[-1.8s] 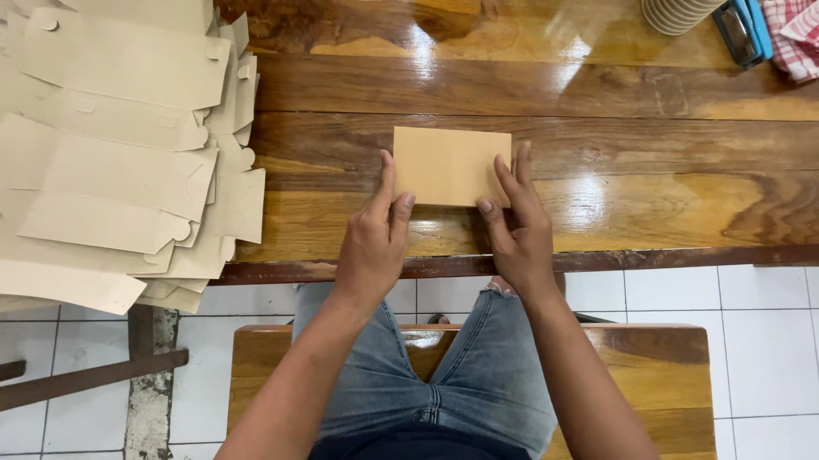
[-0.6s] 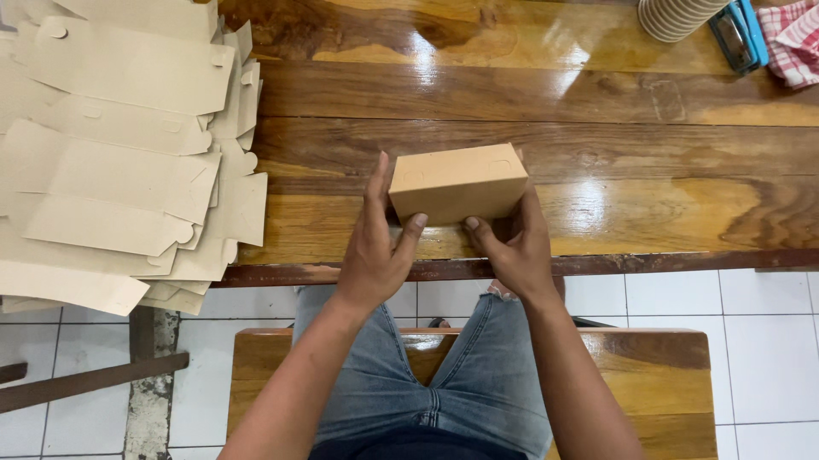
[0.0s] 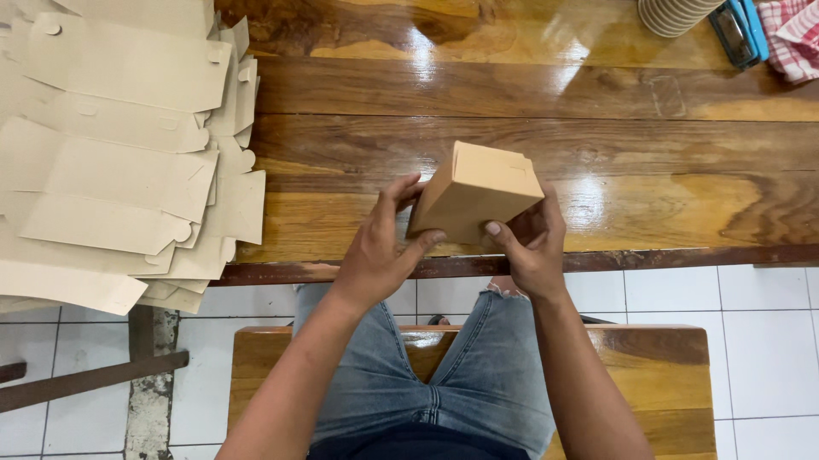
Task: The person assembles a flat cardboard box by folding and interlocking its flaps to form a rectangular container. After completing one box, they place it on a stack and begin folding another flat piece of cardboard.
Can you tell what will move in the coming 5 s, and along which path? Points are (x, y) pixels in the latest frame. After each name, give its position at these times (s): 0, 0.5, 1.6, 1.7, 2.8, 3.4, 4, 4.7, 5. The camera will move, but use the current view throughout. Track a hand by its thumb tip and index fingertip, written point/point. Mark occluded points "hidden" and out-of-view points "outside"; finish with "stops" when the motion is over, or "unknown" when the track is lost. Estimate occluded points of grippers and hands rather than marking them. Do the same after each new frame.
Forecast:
assembled brown cardboard box: (476, 192) (459, 183) (464, 175) (483, 170) (455, 206) (440, 166) hidden hidden hidden
left hand: (445, 239)/(416, 176) (455, 240)/(381, 153) (408, 208)/(391, 183) (423, 218)/(404, 196) (436, 231)/(376, 149) (433, 192)/(381, 155) outside outside outside
right hand: (493, 222)/(521, 175) (469, 231)/(507, 162) (481, 218)/(529, 150) (484, 218)/(524, 161) (486, 220)/(493, 177) (513, 196)/(518, 152) (489, 212)/(492, 202) (489, 210)/(487, 207) (489, 209)/(487, 208)

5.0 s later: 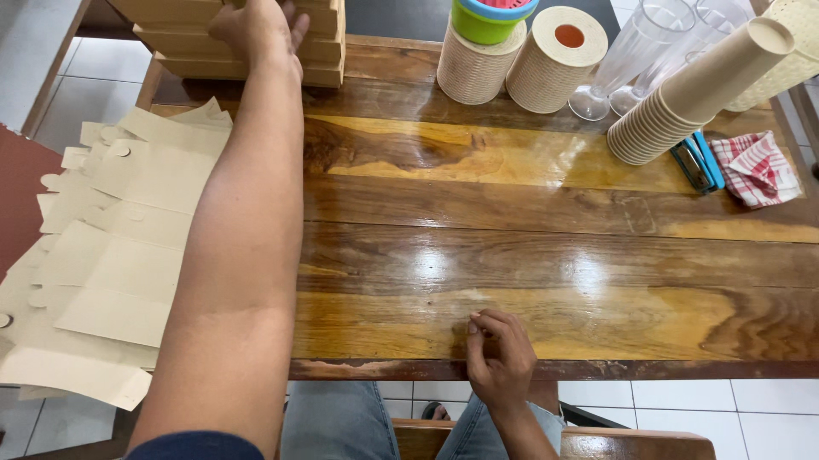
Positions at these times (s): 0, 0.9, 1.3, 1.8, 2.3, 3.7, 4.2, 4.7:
flat die-cut cardboard box blank: (141, 226) (141, 226) (141, 226) (164, 226) (160, 227) (402, 282) (431, 258) (433, 258)
left hand: outside outside (328, 128)/(316, 116) (211, 350)/(176, 305) (171, 329)/(175, 323) (484, 379)/(476, 355) (484, 367)/(487, 339) (423, 272)/(406, 229)
right hand: (474, 322)/(473, 320) (473, 321)/(473, 321) (470, 325)/(469, 322) (459, 321)/(458, 318) (456, 322)/(456, 319) (512, 297)/(510, 292) (519, 296)/(516, 292) (486, 302)/(488, 297)

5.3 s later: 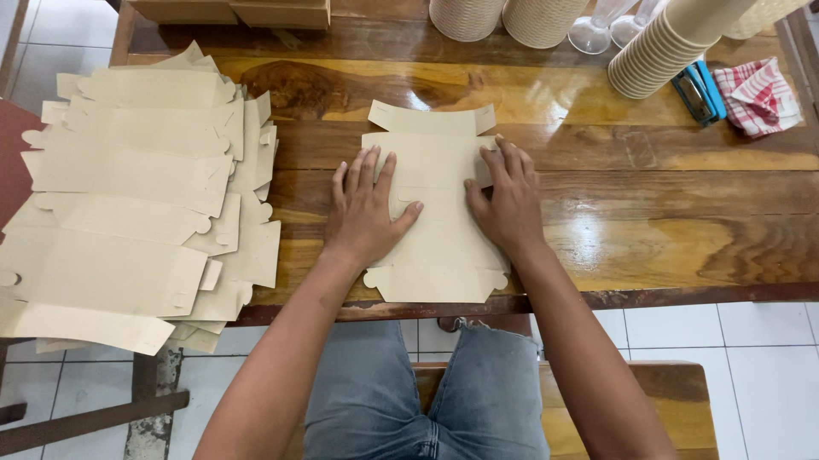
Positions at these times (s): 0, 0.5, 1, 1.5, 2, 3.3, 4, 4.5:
left hand: (421, 207)/(394, 159) (419, 207)/(393, 160) (420, 207)/(393, 160) (420, 207)/(394, 159) (420, 206)/(393, 159) (414, 165)/(406, 120) (415, 169)/(417, 98) (397, 157)/(419, 106)
right hand: (470, 183)/(482, 151) (472, 181)/(481, 145) (471, 181)/(479, 150) (465, 182)/(481, 144) (470, 168)/(468, 152) (457, 160)/(467, 135) (458, 161)/(448, 107) (458, 162)/(455, 120)

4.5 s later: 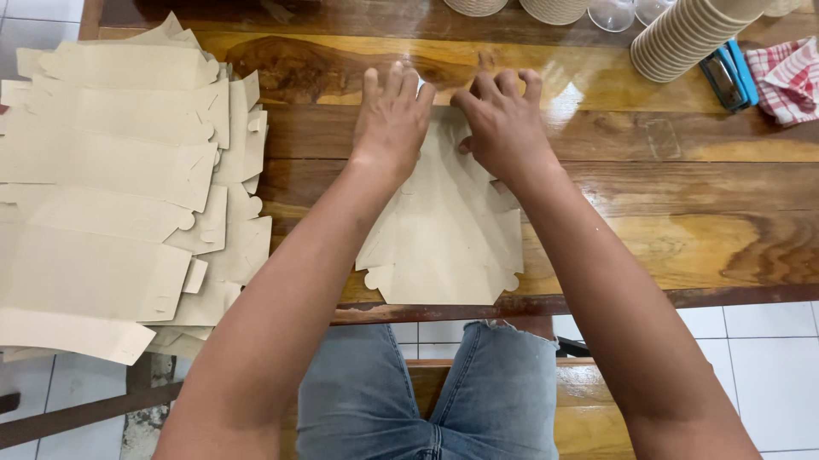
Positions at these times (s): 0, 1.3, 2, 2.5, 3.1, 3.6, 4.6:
left hand: (399, 145)/(424, 89) (417, 160)/(434, 138) (434, 173)/(430, 135) (432, 174)/(433, 132) (432, 173)/(425, 129) (434, 173)/(431, 131) (433, 173)/(420, 124)
right hand: (466, 151)/(463, 105) (450, 158)/(442, 138) (441, 169)/(430, 131) (441, 166)/(437, 130) (438, 162)/(455, 123) (440, 166)/(432, 125) (441, 163)/(448, 117)

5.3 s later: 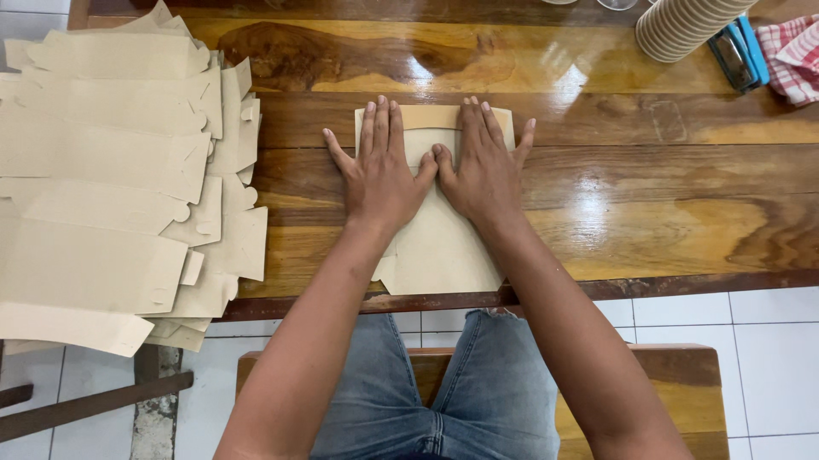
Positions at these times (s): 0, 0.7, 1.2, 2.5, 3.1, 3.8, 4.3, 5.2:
flat die-cut cardboard box blank: (436, 198) (435, 192) (435, 190) (438, 191) (439, 200) (434, 225) stops
left hand: (429, 160)/(396, 107) (449, 216)/(425, 164) (463, 252)/(455, 198) (470, 281)/(458, 208) (468, 281)/(454, 213) (468, 307)/(451, 308) (420, 254)/(424, 219) (420, 213)/(421, 185)
right hand: (439, 148)/(465, 103) (459, 135)/(485, 82) (570, 118)/(569, 95) (451, 105)/(449, 88) (461, 160)/(458, 133) (450, 257)/(438, 199) (440, 270)/(435, 207) (434, 209)/(426, 202)

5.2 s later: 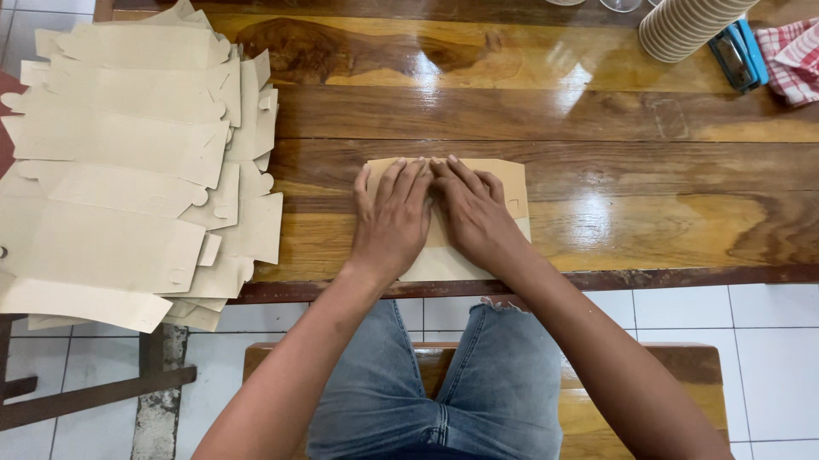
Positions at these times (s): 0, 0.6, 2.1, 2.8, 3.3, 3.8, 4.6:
left hand: (428, 202)/(429, 175) (429, 203)/(423, 167) (427, 202)/(418, 159) (431, 203)/(433, 165) (429, 203)/(416, 161) (423, 212)/(417, 157) (426, 266)/(358, 167)
right hand: (443, 198)/(434, 192) (440, 198)/(464, 183) (437, 195)/(470, 184) (442, 200)/(455, 187) (441, 199)/(469, 187) (431, 230)/(448, 198) (424, 246)/(438, 185)

